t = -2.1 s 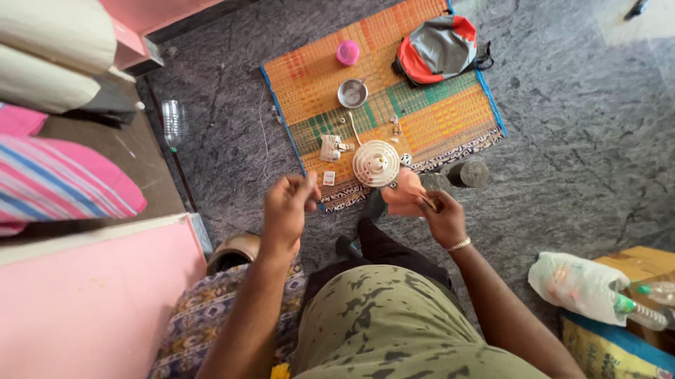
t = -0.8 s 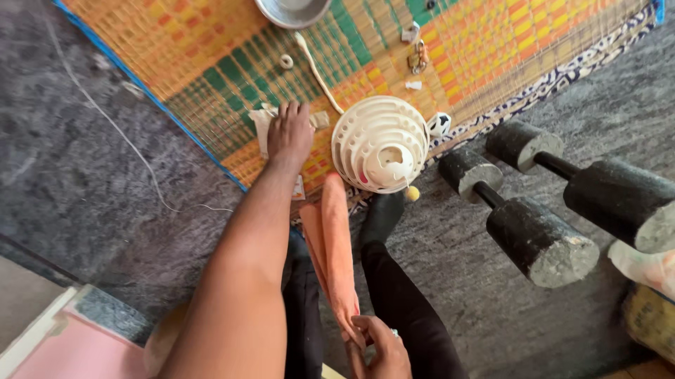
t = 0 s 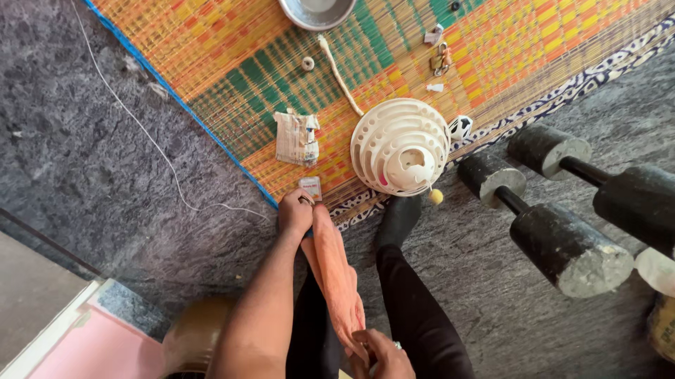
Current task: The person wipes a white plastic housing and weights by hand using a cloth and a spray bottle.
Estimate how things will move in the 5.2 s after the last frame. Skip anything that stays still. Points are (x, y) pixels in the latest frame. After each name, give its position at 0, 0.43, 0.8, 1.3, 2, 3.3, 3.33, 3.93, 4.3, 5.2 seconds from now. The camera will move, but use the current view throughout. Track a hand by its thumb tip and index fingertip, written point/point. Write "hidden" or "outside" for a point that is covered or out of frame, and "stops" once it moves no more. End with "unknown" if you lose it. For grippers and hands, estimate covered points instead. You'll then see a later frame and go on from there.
orange cloth: (337, 279) (352, 286) (357, 300) (355, 291) (370, 331) hidden hidden outside outside hidden
folded newspaper packet: (296, 138) (296, 138) (305, 141) (313, 205) (302, 312) hidden hidden hidden hidden hidden
small white sachet with red print: (310, 187) (310, 187) (310, 187) (310, 187) hidden hidden hidden hidden outside outside
left hand: (304, 198)/(311, 199) (300, 164)/(286, 174) (310, 152)/(286, 134) (317, 214)/(307, 202) (296, 331)/(291, 307) unknown
right hand: (353, 353)/(357, 335) (362, 357)/(362, 346) (364, 360)/(372, 352) (367, 359)/(373, 350) (375, 361)/(386, 369) unknown

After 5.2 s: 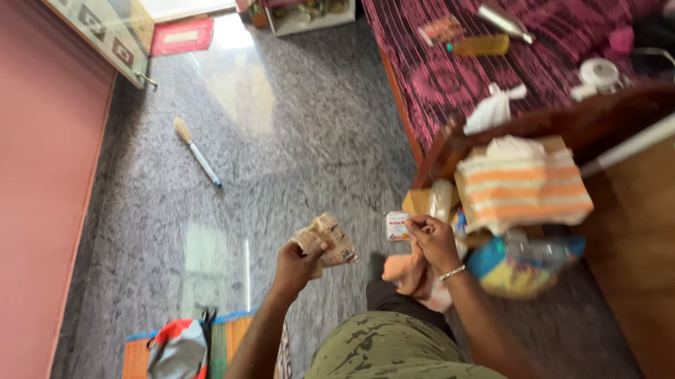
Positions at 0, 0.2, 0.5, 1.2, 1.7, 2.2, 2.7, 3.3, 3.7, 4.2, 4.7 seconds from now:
orange cloth: (409, 274) (400, 201) (369, 114) (341, 0) outside outside outside outside outside outside outside
folded newspaper packet: (325, 242) (316, 176) (304, 100) outside outside outside outside outside outside stops
small white sachet with red print: (398, 225) (389, 171) (363, 101) outside outside outside outside stops
left hand: (324, 245)/(320, 243) (316, 173)/(312, 174) (304, 93)/(301, 97) outside outside outside outside outside outside outside outside
right hand: (409, 223)/(409, 227) (396, 160)/(395, 162) (368, 79)/(367, 82) outside outside outside outside outside outside outside outside

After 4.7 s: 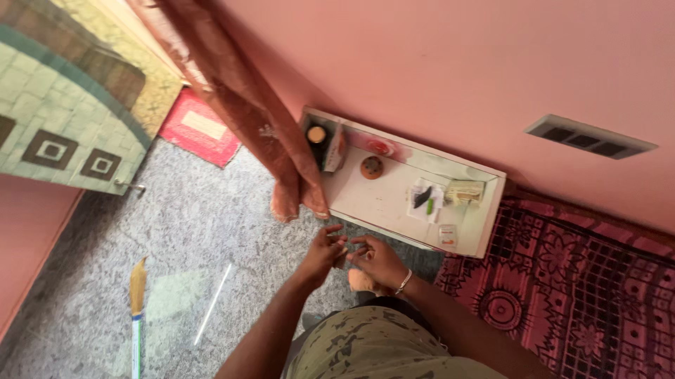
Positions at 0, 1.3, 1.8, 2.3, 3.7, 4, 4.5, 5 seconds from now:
orange cloth: (362, 280) (148, 371) outside outside outside outside outside outside
left hand: (342, 243)/(340, 229) outside outside outside outside outside outside outside
right hand: (350, 258)/(351, 245) (126, 378)/outside outside outside outside outside outside outside

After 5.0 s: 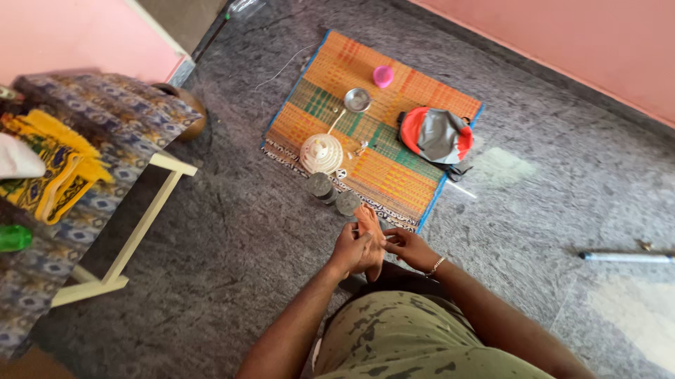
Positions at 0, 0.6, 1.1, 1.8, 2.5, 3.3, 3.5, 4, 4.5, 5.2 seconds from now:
orange cloth: (369, 238) (319, 192) (250, 180) (193, 111) (347, 165) (300, 102) (279, 100) (306, 120) (324, 126) (297, 129)
cream toothbrush: (336, 121) (336, 121) (336, 121) (336, 121) (336, 121) (336, 121) (336, 121) (336, 121) (336, 121) (317, 108)
left hand: (369, 231)/(362, 226) (311, 180)/(306, 187) (226, 158)/(223, 163) (221, 122)/(223, 126) (310, 150)/(309, 153) (287, 104)/(290, 106) (285, 95)/(282, 93) (327, 111)/(323, 104) (338, 115)/(335, 110) (319, 113)/(316, 109)
right hand: (385, 243)/(385, 237) (332, 183)/(342, 187) (284, 190)/(293, 193) (299, 180)/(302, 187) (360, 158)/(360, 154) (358, 147)/(362, 144) (361, 146)/(361, 142) (401, 170)/(403, 171) (380, 144)/(384, 143) (359, 151)/(361, 151)

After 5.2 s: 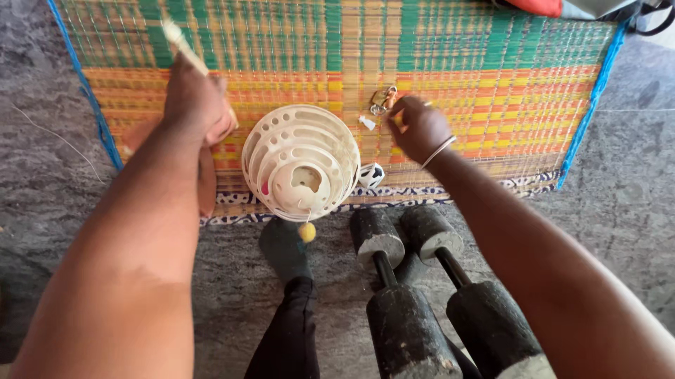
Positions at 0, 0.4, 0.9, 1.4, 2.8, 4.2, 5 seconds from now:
orange cloth: (200, 168) (158, 172) (177, 322) outside outside outside outside
cream toothbrush: (195, 63) (176, 118) (128, 346) outside outside outside outside
black-and-white patterned earbud case: (370, 175) (370, 175) (388, 181) outside outside outside outside
left hand: (213, 76)/(195, 66) (201, 126)/(176, 118) (148, 336)/(138, 327) outside outside outside outside
right hand: (390, 121)/(396, 119) (379, 126)/(384, 110) (383, 204)/(399, 177) outside outside outside outside

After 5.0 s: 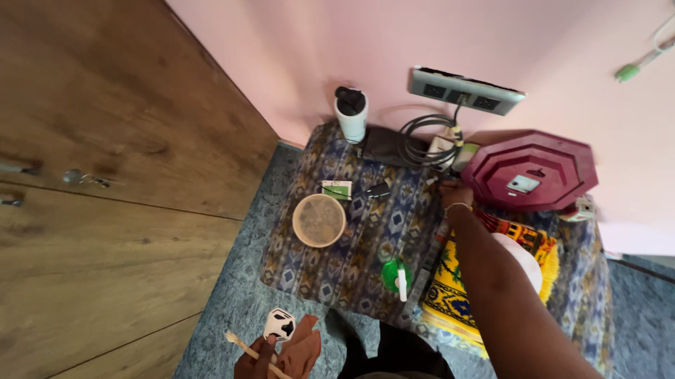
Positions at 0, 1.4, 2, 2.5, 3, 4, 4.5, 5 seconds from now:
orange cloth: (302, 347) outside outside outside outside outside outside outside
cream toothbrush: (256, 356) (257, 374) (245, 356) (268, 346) (238, 358) (253, 375) (260, 360) (278, 349)
black-and-white patterned earbud case: (280, 324) (271, 336) (256, 324) (291, 327) (257, 333) (267, 343) (281, 338) (326, 337)
left hand: (272, 338)/(276, 339) (259, 352)/(271, 350) (245, 339)/(259, 335) (276, 334)/(289, 331) (245, 343)/(256, 346) (256, 353)/(269, 357) (270, 347)/(280, 352) (291, 340)/(298, 345)
right hand: (442, 183)/(441, 177) (336, 222)/(338, 221) (283, 323)/(288, 325) (306, 318)/(292, 317) (345, 266)/(343, 264) (356, 213)/(355, 213) (320, 297)/(320, 288) (330, 331)/(326, 319)

